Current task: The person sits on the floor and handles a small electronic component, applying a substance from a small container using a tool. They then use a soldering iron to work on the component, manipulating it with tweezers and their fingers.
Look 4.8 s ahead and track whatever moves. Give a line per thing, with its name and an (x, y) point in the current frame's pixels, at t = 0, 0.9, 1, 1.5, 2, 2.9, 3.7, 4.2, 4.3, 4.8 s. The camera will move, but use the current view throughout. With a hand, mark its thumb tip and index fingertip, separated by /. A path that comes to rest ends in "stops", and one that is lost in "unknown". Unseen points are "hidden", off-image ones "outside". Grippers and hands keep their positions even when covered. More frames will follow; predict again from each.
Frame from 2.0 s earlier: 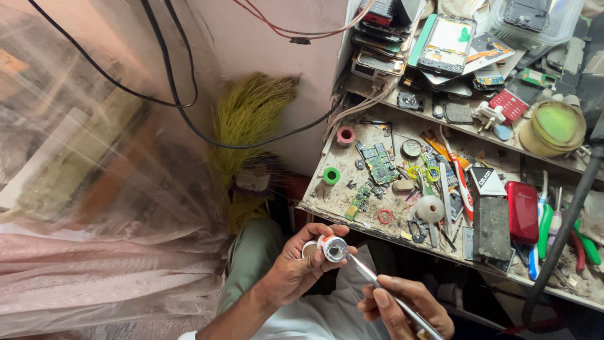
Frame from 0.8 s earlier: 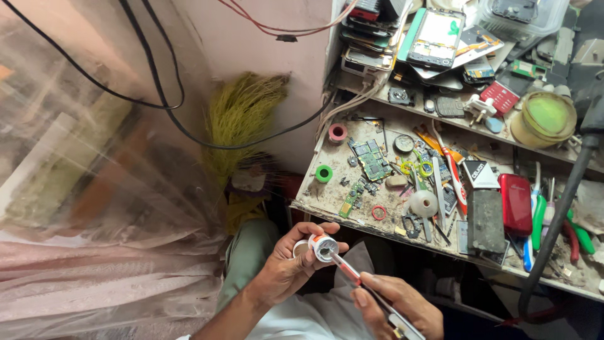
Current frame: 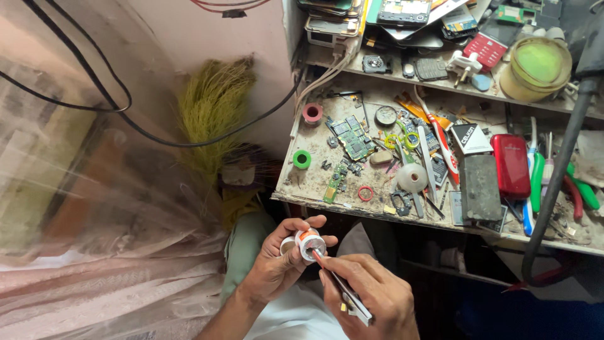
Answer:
metal utility knife with red label: (343, 288) (357, 288) (363, 289) (397, 274) (355, 288) (357, 286) (410, 267) (356, 292) (350, 291) (354, 286)
right hand: (326, 278)/(327, 258) (339, 278)/(344, 266) (346, 278)/(351, 266) (386, 270)/(384, 261) (340, 277)/(341, 265) (340, 274)/(342, 263) (406, 265)/(400, 253) (337, 278)/(335, 263) (330, 277)/(329, 260) (332, 273)/(335, 261)

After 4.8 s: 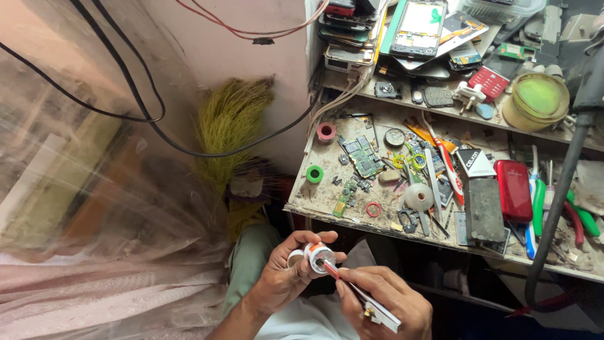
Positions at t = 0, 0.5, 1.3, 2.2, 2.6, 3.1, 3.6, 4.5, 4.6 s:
small white solder paste jar: (320, 258) (321, 258) (320, 256) (321, 256) (325, 242) (359, 235) (362, 230) (374, 238) (379, 235)
white jar lid: (295, 258) (295, 258) (295, 257) (294, 257) (297, 250) (329, 245) (335, 219) (373, 231) (377, 227)
metal utility knife with red label: (362, 297) (357, 299) (383, 291) (416, 285) (449, 268) (389, 242) (389, 241) (392, 244) (407, 240)
left hand: (303, 263)/(317, 239) (303, 263)/(317, 240) (302, 261)/(317, 237) (306, 258)/(319, 238) (307, 247)/(323, 232) (336, 243)/(352, 224) (353, 231)/(349, 197) (368, 253)/(374, 211) (373, 243)/(378, 203)
right hand: (342, 283)/(345, 272) (338, 284)/(339, 269) (367, 283)/(369, 272) (413, 279)/(408, 273) (451, 275)/(447, 256) (352, 251)/(380, 227) (355, 244)/(383, 229) (367, 240)/(395, 233) (366, 238)/(404, 228)

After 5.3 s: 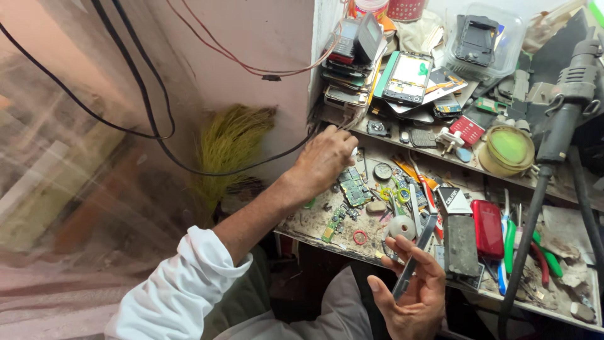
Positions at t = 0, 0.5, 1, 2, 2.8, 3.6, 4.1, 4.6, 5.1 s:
small white solder paste jar: (351, 156) (358, 160) (380, 222) (379, 227) (372, 227) (352, 156) (345, 157) stops
white jar lid: (354, 151) (366, 161) (368, 217) (367, 223) (362, 219) (355, 152) (348, 153) stops
metal utility knife with red label: (414, 257) (415, 232) (406, 215) (401, 212) (405, 219) (416, 243) (403, 265) (404, 270) (395, 273)
left hand: (351, 162)/(347, 149) (363, 174)/(367, 149) (366, 239)/(375, 209) (363, 242)/(383, 205) (361, 236)/(378, 202) (345, 162)/(345, 154) (331, 234)/(334, 229) (354, 232)/(357, 232) (350, 236)/(357, 238)
right hand: (372, 278)/(414, 247) (375, 245)/(412, 219) (376, 240)/(400, 217) (377, 244)/(392, 220) (364, 242)/(389, 219) (424, 274)/(423, 247) (413, 282)/(410, 264) (410, 284)/(411, 269) (404, 285)/(405, 270)

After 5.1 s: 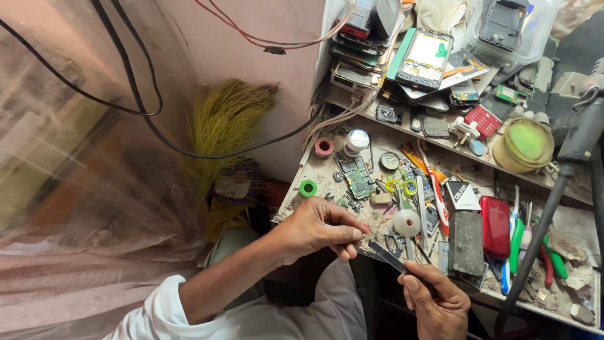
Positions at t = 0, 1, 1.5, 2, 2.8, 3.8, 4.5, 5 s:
metal utility knife with red label: (400, 267) (400, 271) (400, 270) (400, 269) (400, 268) (400, 268) (416, 267) (457, 241)
left hand: (358, 230)/(365, 232) (360, 234)/(357, 241) (360, 237)/(358, 245) (359, 237)/(358, 245) (359, 237)/(357, 244) (358, 238)/(356, 246) (358, 235)/(355, 241) (347, 223)/(345, 220)
right hand: (409, 281)/(410, 265) (409, 281)/(409, 265) (409, 281)/(408, 265) (408, 281)/(408, 265) (411, 280)/(411, 265) (411, 279)/(411, 264) (422, 282)/(424, 264) (468, 270)/(471, 254)

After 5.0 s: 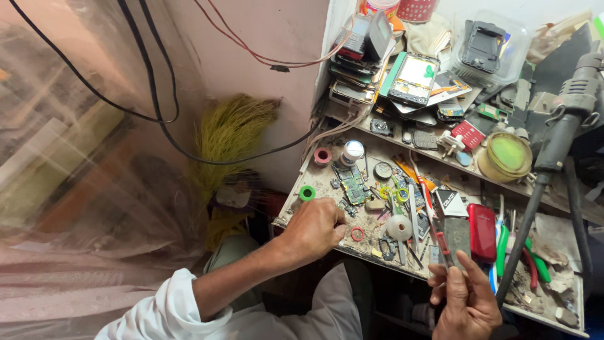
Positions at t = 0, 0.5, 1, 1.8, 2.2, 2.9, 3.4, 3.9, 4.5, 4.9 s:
metal utility knife with red label: (444, 246) (446, 237) (421, 215) (428, 200) (430, 203) (410, 205) (413, 222) (415, 211) (407, 208) (413, 203)
left hand: (343, 228)/(341, 226) (341, 232)/(342, 223) (342, 291)/(345, 283) (320, 180)/(320, 157) (315, 209)/(310, 182) (321, 299)/(327, 284) (296, 303)/(302, 288) (289, 307)/(295, 290) (315, 248)/(318, 238) (339, 229)/(336, 229)
right hand: (455, 273)/(457, 257) (440, 257)/(450, 243) (410, 233)/(424, 232) (430, 213)/(439, 217) (435, 212)/(440, 218) (413, 219)/(418, 217) (411, 242)/(423, 234) (416, 231)/(428, 229) (400, 219)/(412, 218) (400, 215)/(415, 218)

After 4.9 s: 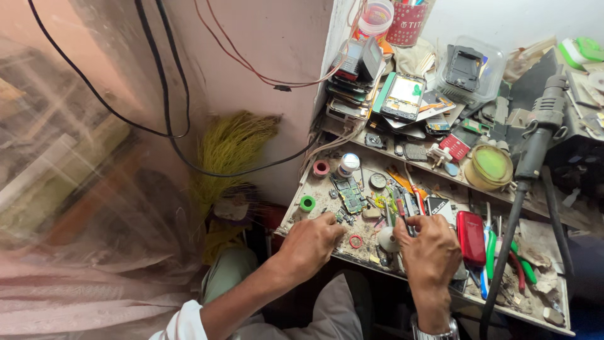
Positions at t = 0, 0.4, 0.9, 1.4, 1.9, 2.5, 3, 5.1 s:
metal utility knife with red label: (410, 212) (411, 226) (385, 273) (378, 266) (377, 266) (381, 267) (415, 248) hidden
left hand: (342, 237)/(339, 237) (346, 233)/(343, 230) (353, 234)/(358, 233) (352, 238)/(358, 238) (353, 239)/(358, 238) (352, 237)/(358, 239) (345, 235)/(342, 233) unknown
right hand: (397, 223)/(412, 225) (407, 240)/(414, 241) (379, 274)/(385, 257) (373, 271)/(380, 254) (371, 270)/(377, 253) (376, 271)/(382, 256) (411, 260)/(417, 248) outside

